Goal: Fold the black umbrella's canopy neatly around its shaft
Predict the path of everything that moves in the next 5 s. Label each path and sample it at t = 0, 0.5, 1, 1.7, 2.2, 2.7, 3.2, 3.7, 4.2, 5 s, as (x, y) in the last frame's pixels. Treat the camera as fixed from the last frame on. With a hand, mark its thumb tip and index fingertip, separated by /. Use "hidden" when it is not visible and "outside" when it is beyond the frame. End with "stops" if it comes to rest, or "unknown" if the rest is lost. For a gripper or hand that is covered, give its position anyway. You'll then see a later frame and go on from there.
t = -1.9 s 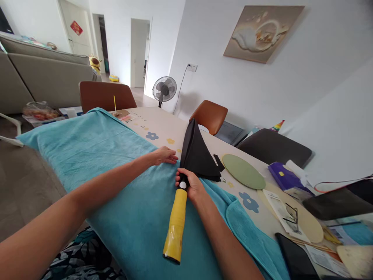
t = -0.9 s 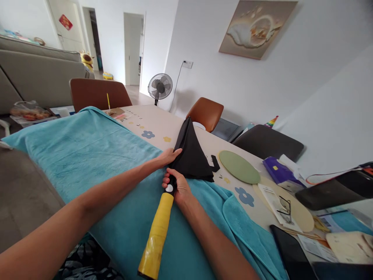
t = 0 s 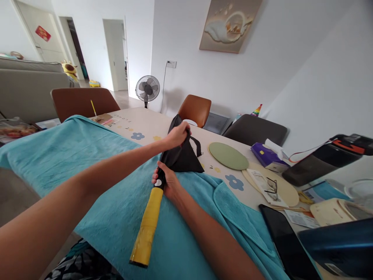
black umbrella with yellow handle: (171, 155) (167, 152) (167, 152) (171, 147) (171, 146) (175, 146) (170, 153) (170, 149) stops
left hand: (185, 132)/(192, 131) (141, 135)/(141, 134) (136, 131)/(137, 130) (142, 152)/(143, 154) (160, 163)/(163, 166) (170, 169)/(168, 170) (175, 144)/(180, 145) (201, 156)/(201, 160) (165, 132)/(171, 133) (137, 144)/(141, 145)
right hand: (158, 161)/(159, 169) (165, 157)/(159, 167) (159, 163)/(159, 168) (164, 156)/(164, 159) (161, 156)/(161, 161) (167, 153)/(168, 157) (158, 164)/(159, 169) (159, 167)/(158, 168) (159, 164)/(159, 168) (162, 161)/(163, 166)

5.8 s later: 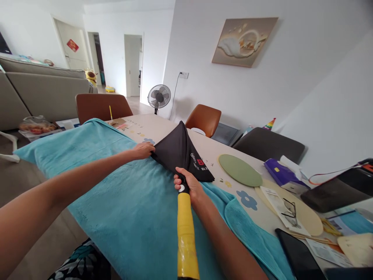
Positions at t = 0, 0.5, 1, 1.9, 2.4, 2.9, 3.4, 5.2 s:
right hand: (177, 168)/(179, 172) (183, 160)/(180, 166) (181, 165)/(182, 169) (177, 173)/(175, 173) (175, 171)/(175, 176) (177, 168)/(178, 174) stops

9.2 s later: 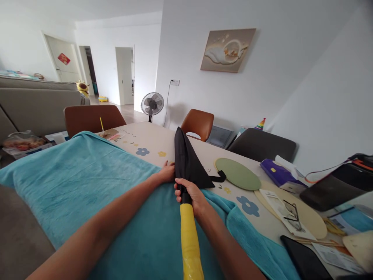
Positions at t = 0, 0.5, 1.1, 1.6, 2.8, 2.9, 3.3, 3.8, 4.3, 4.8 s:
black umbrella with yellow handle: (184, 164) (185, 163) (176, 163) (154, 172) (164, 174) (161, 174) (160, 170) (160, 169) (159, 170) (158, 171)
right hand: (176, 179)/(177, 185) (174, 182)/(177, 186) (163, 179)/(161, 179) (134, 192)/(135, 195) (146, 184)/(147, 187) (147, 183)/(147, 187) (147, 182)/(147, 187) (150, 182)/(149, 187) stops

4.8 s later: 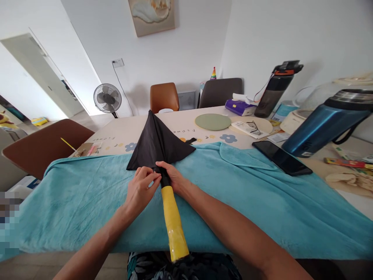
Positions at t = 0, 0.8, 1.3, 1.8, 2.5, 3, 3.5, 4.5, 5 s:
black umbrella with yellow handle: (159, 152) (159, 150) (165, 149) (167, 150) (164, 153) (165, 156) (162, 152) stops
left hand: (159, 178)/(162, 175) (148, 150)/(150, 145) unknown
right hand: (156, 163)/(158, 168) (156, 162)/(160, 166) (159, 157)/(156, 164) (160, 164)/(162, 166) (157, 173)/(158, 174) (157, 171)/(159, 173) (159, 162)/(160, 170) stops

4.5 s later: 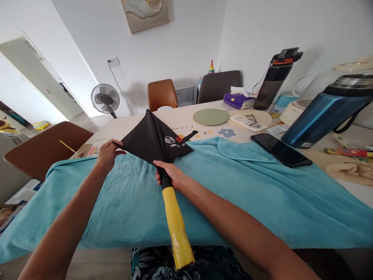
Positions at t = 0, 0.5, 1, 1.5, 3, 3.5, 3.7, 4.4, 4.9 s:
black umbrella with yellow handle: (157, 149) (158, 148) (157, 149) (157, 150) (161, 143) (163, 142) (162, 144) (161, 151) (163, 152)
left hand: (120, 146)/(121, 145) (113, 145)/(115, 144) (114, 151)/(119, 145) (158, 178)/(163, 175) (148, 161)/(154, 154) unknown
right hand: (154, 162)/(157, 168) (156, 161)/(159, 165) (157, 163)/(156, 167) (157, 164)/(157, 167) (160, 152)/(158, 156) (161, 151)/(159, 156) (158, 154)/(157, 159) (153, 168)/(156, 170) (155, 167)/(158, 169)

